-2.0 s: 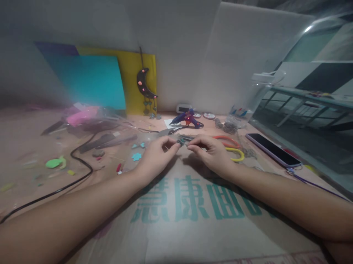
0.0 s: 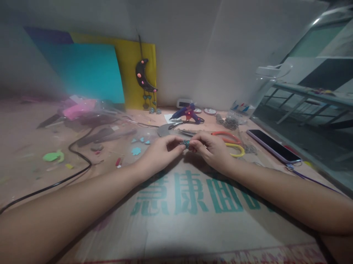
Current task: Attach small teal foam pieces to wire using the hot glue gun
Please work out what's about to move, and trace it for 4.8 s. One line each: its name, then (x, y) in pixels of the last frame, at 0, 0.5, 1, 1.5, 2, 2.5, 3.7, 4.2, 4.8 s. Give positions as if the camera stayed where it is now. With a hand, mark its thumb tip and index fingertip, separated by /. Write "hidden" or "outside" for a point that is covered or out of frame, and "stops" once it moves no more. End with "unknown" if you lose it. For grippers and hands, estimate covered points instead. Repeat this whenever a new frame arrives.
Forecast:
right hand: (191, 141)/(192, 148) (190, 144)/(191, 144) (190, 143)/(190, 146) (188, 143)/(189, 146) (188, 143)/(189, 147) (187, 143)/(188, 146) (190, 143)/(192, 142) (187, 142)/(185, 138) (187, 141)/(186, 139)

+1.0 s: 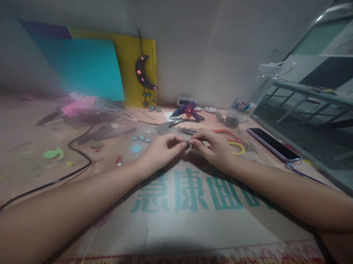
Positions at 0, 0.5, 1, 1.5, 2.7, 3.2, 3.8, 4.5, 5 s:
left hand: (187, 144)/(187, 148) (189, 147)/(189, 146) (185, 146)/(190, 147) (188, 148)/(189, 148) (184, 139)/(185, 145) (185, 140)/(188, 143) (184, 139)/(185, 142) (184, 140)/(184, 142) (188, 142)/(186, 138)
right hand: (190, 141)/(191, 144) (189, 140)/(190, 144) (188, 141)/(189, 144) (187, 141)/(189, 144) (190, 141)/(193, 140) (187, 139)/(185, 136) (188, 138)/(186, 137) (186, 139)/(186, 141) (187, 139)/(188, 141)

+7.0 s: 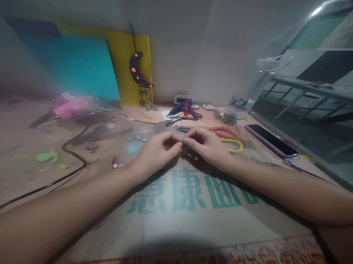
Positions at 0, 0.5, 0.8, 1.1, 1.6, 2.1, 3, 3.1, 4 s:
small teal foam piece on wire: (183, 143) (182, 139) (180, 137) (179, 135) (179, 137) (180, 138) (181, 139) (181, 138) (180, 135)
left hand: (181, 144)/(182, 146) (180, 139)/(178, 141) (178, 137)/(176, 140) (176, 136)/(174, 138) (177, 136)/(175, 139) (178, 137)/(176, 139) (180, 139)/(181, 141) (180, 139)/(182, 140) (177, 136)/(175, 140)
right hand: (183, 139)/(186, 143) (199, 119)/(194, 125) (196, 123)/(199, 121) (196, 125)/(198, 119) (194, 131)/(193, 128) (199, 134)/(197, 132) (181, 141)/(181, 142) (181, 139)/(182, 142) (189, 128)/(194, 134)

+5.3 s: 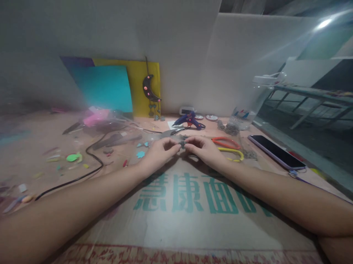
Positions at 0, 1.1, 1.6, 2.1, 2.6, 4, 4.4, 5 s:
left hand: (181, 146)/(179, 150) (180, 146)/(177, 144) (177, 143)/(176, 139) (178, 146)/(178, 141) (178, 147)/(180, 142) (178, 144)/(178, 141) (178, 144)/(177, 140) (180, 141)/(181, 149)
right hand: (183, 145)/(184, 146) (194, 143)/(187, 136) (190, 139)/(187, 139) (189, 141)/(188, 144) (186, 144)/(188, 147) (188, 140)/(190, 143) (188, 144)/(182, 142) (187, 142)/(187, 146)

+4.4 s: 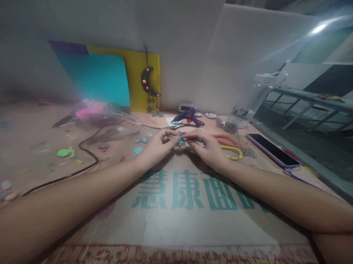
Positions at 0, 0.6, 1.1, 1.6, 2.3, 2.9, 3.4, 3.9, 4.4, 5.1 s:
left hand: (178, 140)/(177, 136) (180, 137)/(181, 145) (184, 144)/(183, 144) (182, 142)/(182, 146) (182, 142)/(181, 147) (183, 141)/(183, 142) (184, 145)/(182, 148) stops
right hand: (189, 141)/(183, 138) (187, 139)/(188, 143) (187, 141)/(186, 145) (187, 142)/(186, 145) (185, 145)/(184, 147) (186, 143)/(186, 145) (185, 144)/(185, 146) stops

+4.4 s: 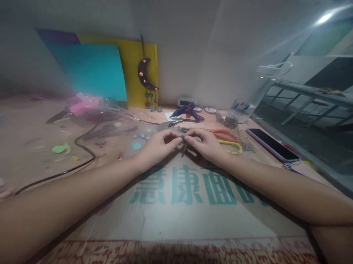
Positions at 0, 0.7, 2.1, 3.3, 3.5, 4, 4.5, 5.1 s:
left hand: (183, 140)/(181, 142) (181, 139)/(179, 144) (174, 130)/(176, 134) (173, 128)/(174, 136) (182, 135)/(180, 138) (182, 137)/(179, 142) (184, 139)/(181, 142) (181, 136)/(178, 139)

